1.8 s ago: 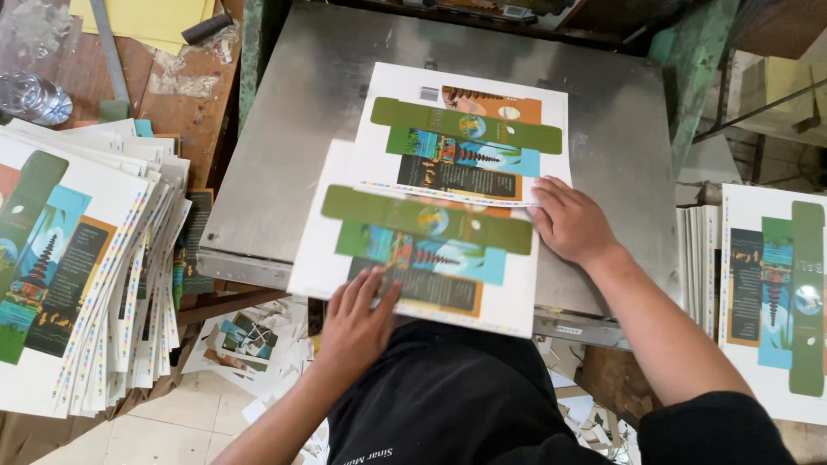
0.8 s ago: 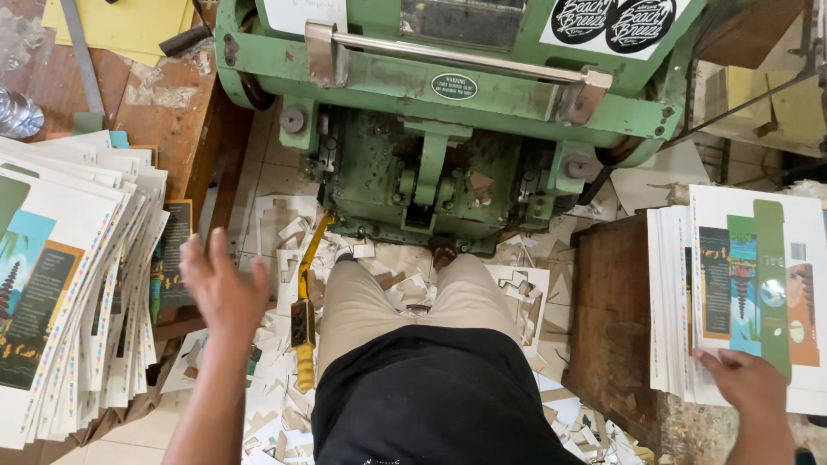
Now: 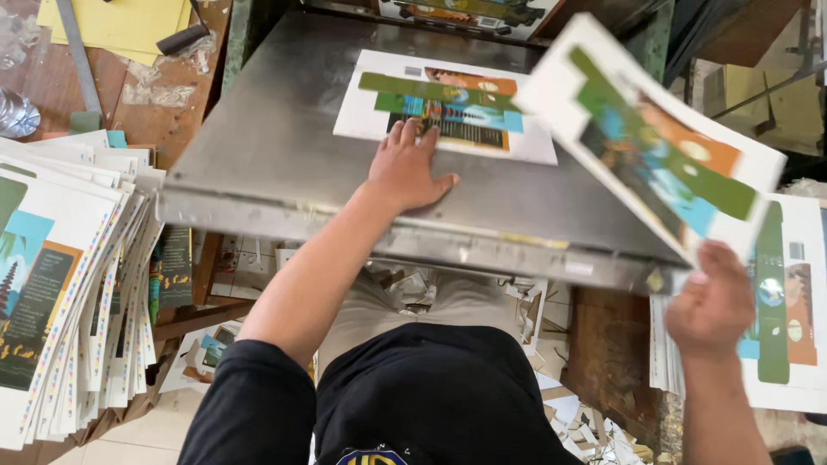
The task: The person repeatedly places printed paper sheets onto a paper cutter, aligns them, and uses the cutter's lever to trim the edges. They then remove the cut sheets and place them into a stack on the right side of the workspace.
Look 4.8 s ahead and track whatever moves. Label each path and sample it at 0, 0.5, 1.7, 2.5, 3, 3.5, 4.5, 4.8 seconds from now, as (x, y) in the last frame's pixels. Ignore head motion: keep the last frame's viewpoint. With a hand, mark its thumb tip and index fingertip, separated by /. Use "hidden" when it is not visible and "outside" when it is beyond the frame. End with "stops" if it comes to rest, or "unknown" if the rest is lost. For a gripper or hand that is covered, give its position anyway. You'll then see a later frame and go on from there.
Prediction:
printed carton sheet: (446, 106) (355, 246) (27, 284) (27, 284) hidden hidden hidden hidden
printed carton sheet: (653, 142) (452, 117) hidden (408, 246) (16, 239) (17, 281) stops
printed carton sheet: (786, 307) (786, 307) (766, 293) (443, 139) hidden hidden (409, 222) (324, 245)
printed carton sheet: hidden hidden hidden (747, 284) (747, 284) (765, 294) (465, 153) (443, 112)
left hand: (455, 177)/(437, 131) (295, 323)/(319, 287) (416, 238)/(405, 193) (383, 324)/(388, 276) (39, 329)/(20, 310) (255, 253)/(202, 225) (429, 279)/(421, 223) (263, 325)/(285, 288)
right hand: (705, 277)/(705, 251) (525, 182)/(525, 153) (712, 352)/(714, 365) (525, 204)/(524, 189) (608, 166)/(633, 132) (690, 350)/(715, 358) (547, 224)/(548, 205) (521, 177)/(528, 143)

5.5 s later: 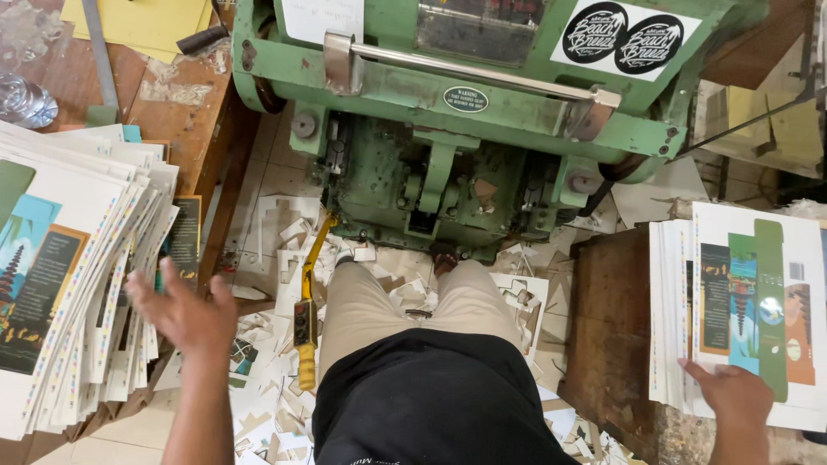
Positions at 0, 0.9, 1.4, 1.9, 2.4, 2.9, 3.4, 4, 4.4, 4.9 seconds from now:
printed carton sheet: hidden (461, 107) (366, 239) (19, 269) (49, 257) (49, 257) (49, 257) hidden hidden hidden
printed carton sheet: (765, 310) (683, 159) (454, 125) (460, 108) (467, 89) (475, 65) (427, 240) (43, 252) (60, 255) (60, 255)
printed carton sheet: hidden (761, 302) (761, 302) (761, 302) (776, 302) (810, 207) (472, 118) hidden hidden hidden
printed carton sheet: hidden hidden hidden hidden hidden (756, 297) (756, 297) (756, 297) (766, 305) outside
left hand: (210, 273)/(157, 259) (458, 173)/(442, 137) (312, 312)/(331, 286) (96, 311)/(43, 311) (344, 241)/(320, 201) (475, 165)/(465, 132) (399, 316)/(405, 276) (76, 312)/(40, 306) (279, 250)/(247, 217) (483, 226)/(487, 191)
right hand: (683, 355)/(718, 373) (727, 296)/(734, 271) (528, 195)/(533, 166) (673, 266)/(696, 256) (709, 357)/(717, 366) (806, 336)/(789, 342) (525, 209)/(525, 194) (656, 245)/(678, 229) (697, 358)/(718, 369) (815, 375)/(792, 398)

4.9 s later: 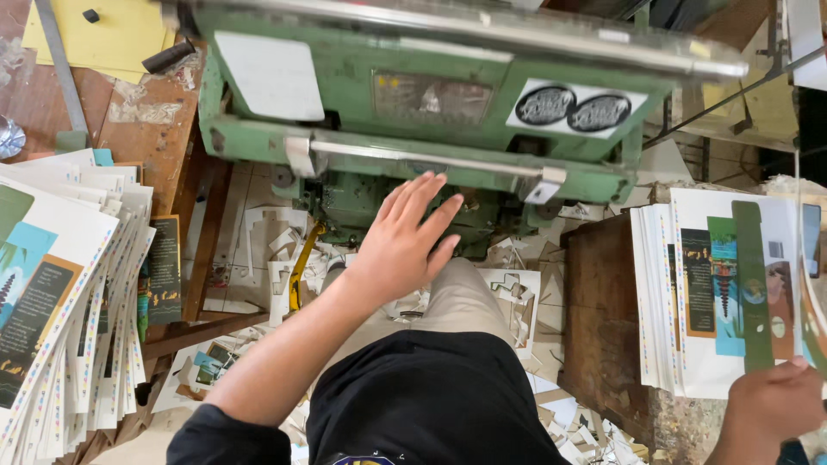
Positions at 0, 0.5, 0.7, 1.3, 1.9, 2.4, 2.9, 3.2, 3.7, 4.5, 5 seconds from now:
printed carton sheet: hidden (385, 228) (360, 261) (10, 305) (16, 295) (16, 295) (16, 295) hidden hidden hidden hidden
printed carton sheet: (809, 278) (448, 161) (425, 142) hidden hidden (423, 108) (354, 257) (41, 229) (12, 295) stops
printed carton sheet: (739, 287) (739, 287) (739, 287) (739, 287) (745, 291) (648, 153) (429, 128) hidden hidden (422, 98) (349, 257)
printed carton sheet: hidden hidden hidden hidden hidden (721, 279) (721, 279) (721, 279) (741, 288) (703, 157) (419, 138)
left hand: (454, 234)/(456, 200) (418, 287)/(404, 233) (329, 329)/(340, 301) (83, 338)/(14, 348) (377, 248)/(354, 204) (437, 168)/(419, 130) (296, 334)/(319, 302) (38, 323)/(40, 306) (215, 282)/(165, 262) (440, 161)/(424, 124) (312, 329)/(326, 301)
right hand: (795, 354)/(775, 378) (532, 233)/(533, 215) (496, 206)/(498, 184) (656, 275)/(682, 270) (703, 347)/(705, 353) (701, 288)/(702, 265) (505, 195)/(504, 168) (547, 166)/(566, 124) (673, 347)/(706, 357) (734, 294)/(742, 268) (501, 201)/(503, 182)

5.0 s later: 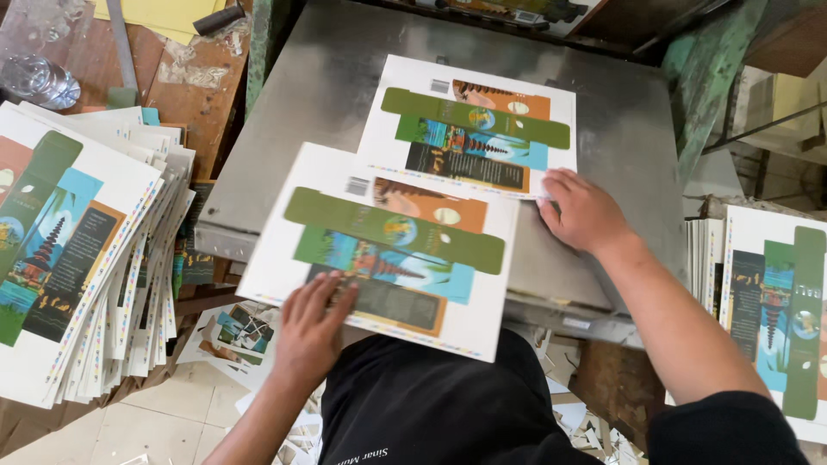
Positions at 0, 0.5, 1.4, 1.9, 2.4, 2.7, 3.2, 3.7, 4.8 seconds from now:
printed carton sheet: (388, 248) (66, 244) (60, 250) (60, 250) hidden hidden hidden hidden hidden
printed carton sheet: (470, 128) hidden hidden (424, 197) (167, 191) (64, 242) (79, 259) (79, 259) hidden
printed carton sheet: (782, 313) (782, 313) outside (497, 153) (491, 62) (491, 62) (491, 62) (491, 62) (62, 242)
printed carton sheet: hidden hidden (798, 323) (798, 323) (798, 323) (798, 323) (799, 326) outside hidden
left hand: (338, 310)/(355, 285) (98, 292)/(51, 291) (470, 230)/(468, 189) (453, 254)/(438, 207) (141, 279)/(149, 254) (99, 301)/(54, 297) (389, 250)/(371, 209) (498, 200)/(496, 158) (94, 296)/(46, 290)
right hand: (543, 200)/(547, 180) (664, 242)/(691, 222) outside/(816, 416) (584, 235)/(584, 217) (576, 164)/(592, 127) (693, 276)/(717, 268) (729, 376)/(737, 381) outside/(820, 369) (659, 243)/(686, 221)

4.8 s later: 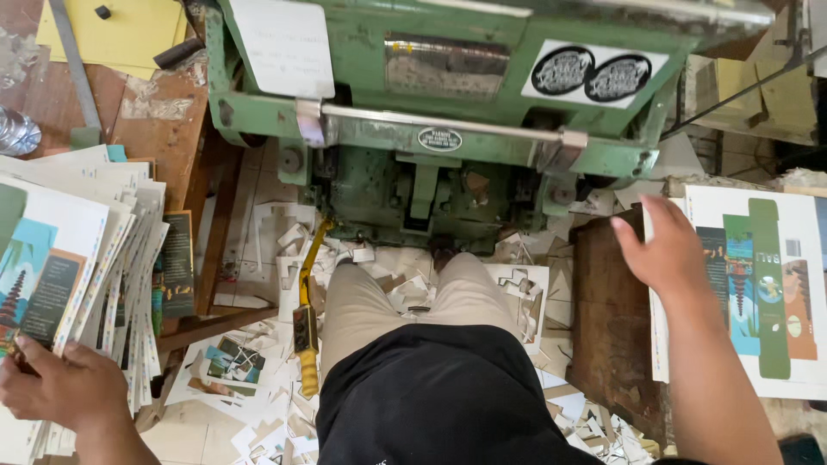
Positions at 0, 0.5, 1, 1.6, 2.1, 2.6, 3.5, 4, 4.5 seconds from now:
printed carton sheet: hidden hidden hidden (381, 251) (25, 286) (39, 289) (39, 289) hidden hidden
printed carton sheet: (760, 287) (757, 290) (820, 263) (435, 138) hidden hidden (406, 205) (121, 228) (27, 292)
printed carton sheet: hidden hidden (750, 284) (750, 284) (750, 284) (759, 289) (473, 151) (442, 82) hidden
left hand: (71, 339)/(18, 338) (325, 255)/(295, 214) (454, 200)/(449, 162) (340, 326)/(356, 295) (57, 333)/(36, 337) (307, 249)/(268, 214) (435, 259)/(418, 208) (116, 309)/(119, 289) (183, 292)/(128, 286)
right hand: (623, 226)/(645, 203) (699, 352)/(713, 360) (806, 352)/(786, 364) (512, 203)/(513, 182) (601, 209)/(622, 180) (700, 348)/(714, 354) (554, 229)/(555, 213) (528, 158)/(540, 123) (688, 334)/(717, 369)

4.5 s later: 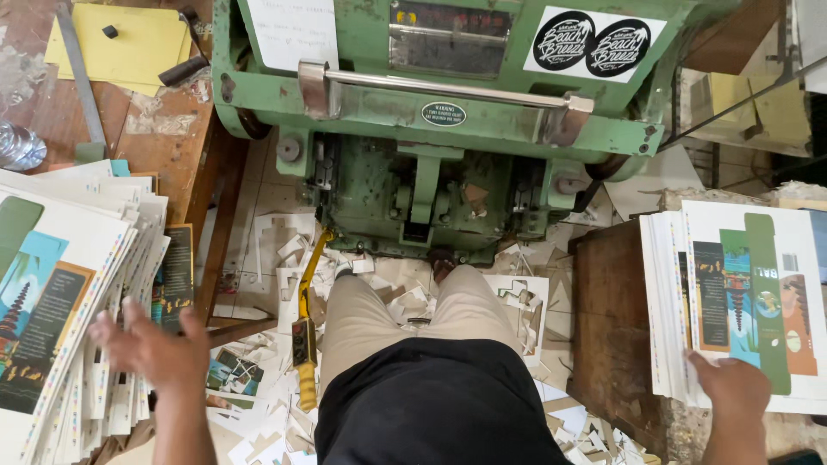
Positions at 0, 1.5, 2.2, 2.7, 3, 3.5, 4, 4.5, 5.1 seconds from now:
printed carton sheet: hidden (305, 253) outside outside outside outside hidden hidden hidden
printed carton sheet: (757, 302) (433, 117) (428, 107) (424, 100) (421, 95) (392, 261) (4, 286) (28, 297) (28, 297)
printed carton sheet: hidden (735, 292) hidden hidden hidden (435, 149) hidden hidden (444, 78)
printed carton sheet: hidden hidden hidden hidden (731, 294) (731, 294) (731, 294) (753, 304) (755, 302)
left hand: (182, 304)/(127, 299) (232, 334)/(251, 293) (174, 302)/(116, 294) (401, 242)/(385, 197) (460, 174)/(445, 128) (352, 333)/(368, 302) (57, 348)/(27, 337) (289, 274)/(244, 239) (422, 222)/(401, 180)
right hand: (686, 344)/(716, 380) (514, 172)/(523, 139) unknown

